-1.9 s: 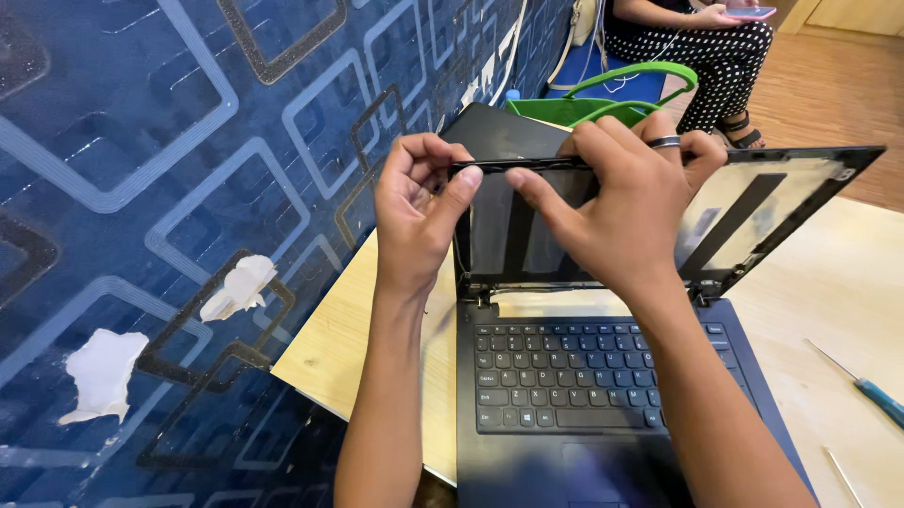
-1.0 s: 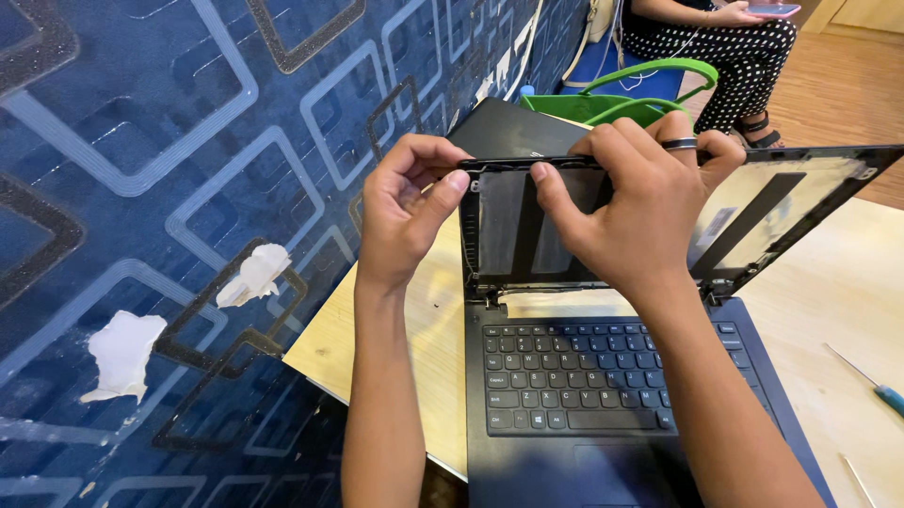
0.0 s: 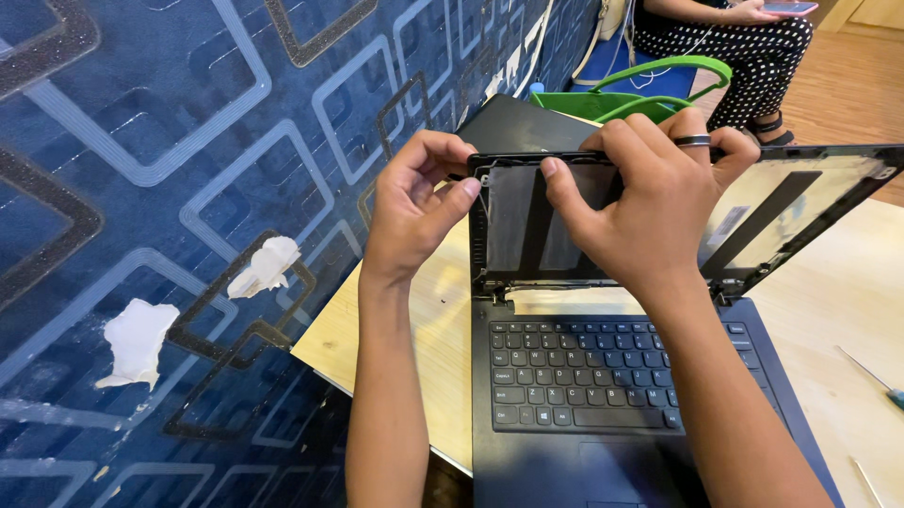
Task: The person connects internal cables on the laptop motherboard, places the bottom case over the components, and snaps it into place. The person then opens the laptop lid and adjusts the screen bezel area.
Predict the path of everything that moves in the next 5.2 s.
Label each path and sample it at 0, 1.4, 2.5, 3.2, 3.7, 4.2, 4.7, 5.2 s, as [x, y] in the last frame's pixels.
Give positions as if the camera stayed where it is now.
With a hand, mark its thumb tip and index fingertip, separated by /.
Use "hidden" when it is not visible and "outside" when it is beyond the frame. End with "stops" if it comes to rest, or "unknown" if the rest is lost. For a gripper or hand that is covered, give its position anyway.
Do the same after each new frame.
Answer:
open black laptop: [629, 325] [623, 324] [622, 327] [628, 330] [629, 328] [623, 330] [594, 329] [593, 333]
left hand: [477, 183]/[466, 159] [465, 209]/[469, 202] [464, 212]/[474, 187] [467, 211]/[473, 191] [466, 213]/[479, 191] [460, 211]/[476, 192] [459, 210]/[467, 193] [461, 205]/[461, 193]
right hand: [551, 156]/[594, 171] [549, 156]/[591, 169] [551, 155]/[593, 171] [553, 157]/[599, 170] [552, 156]/[598, 170] [522, 161]/[587, 173] [481, 173]/[485, 149] [485, 167]/[488, 157]

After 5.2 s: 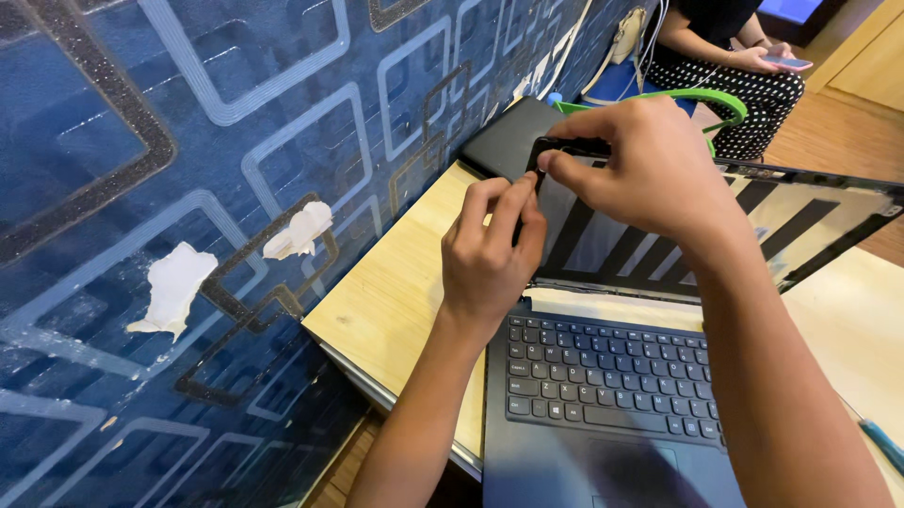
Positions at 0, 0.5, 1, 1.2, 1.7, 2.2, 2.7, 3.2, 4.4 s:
left hand: [523, 192]/[529, 179] [527, 183]/[536, 180] [544, 210]/[554, 189] [515, 193]/[520, 192] [543, 206]/[539, 193] [548, 202]/[540, 193] [552, 205]/[542, 196] [545, 208]/[545, 198] [548, 223]/[545, 193]
right hand: [551, 158]/[550, 150] [552, 156]/[557, 142] [565, 162]/[575, 140] [564, 164]/[575, 141] [562, 168]/[576, 141] [585, 164]/[581, 144] [578, 175]/[581, 148] [574, 184]/[581, 148] [563, 194]/[581, 149]

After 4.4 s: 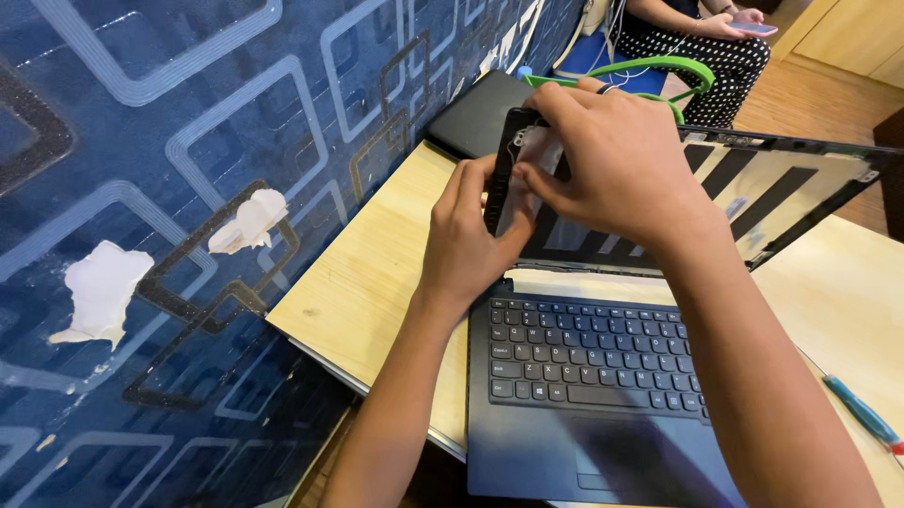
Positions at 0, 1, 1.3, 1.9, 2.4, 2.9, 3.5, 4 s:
left hand: [514, 200]/[509, 167] [497, 212]/[497, 154] [509, 207]/[503, 155] [504, 196]/[508, 179] [515, 225]/[506, 206] [488, 245]/[495, 234] [506, 238]/[501, 237] [506, 241]/[490, 234]
right hand: [529, 168]/[544, 119] [531, 166]/[554, 127] [531, 166]/[556, 129] [517, 179]/[547, 116] [520, 179]/[548, 110] [522, 177]/[551, 107] [526, 171]/[550, 107] [508, 207]/[545, 93]

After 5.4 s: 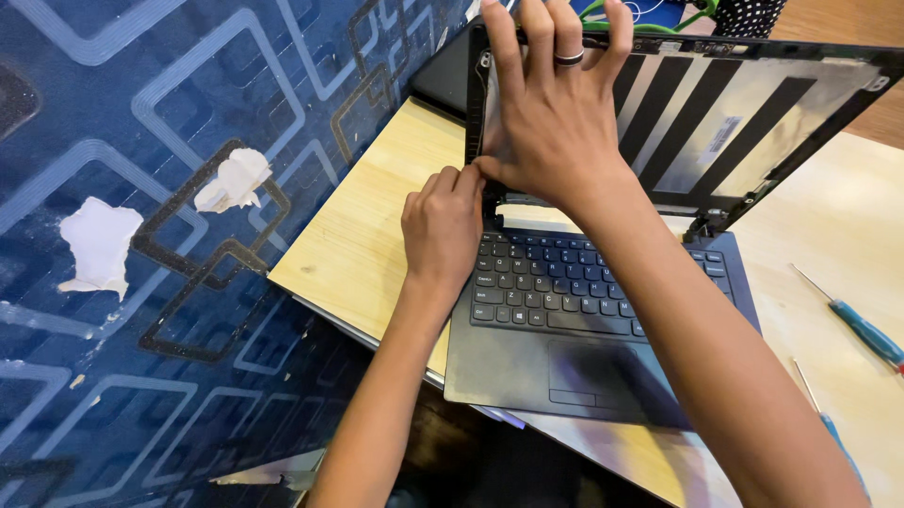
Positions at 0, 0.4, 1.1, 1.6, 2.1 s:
left hand: [478, 184]/[476, 182] [474, 185]/[470, 189] [470, 176]/[482, 161] [466, 182]/[476, 167] [468, 181]/[478, 172]
right hand: [497, 156]/outside [494, 155]/[500, 4] [485, 164]/[500, 5] [486, 160]/[504, 25] [487, 163]/[505, 29]

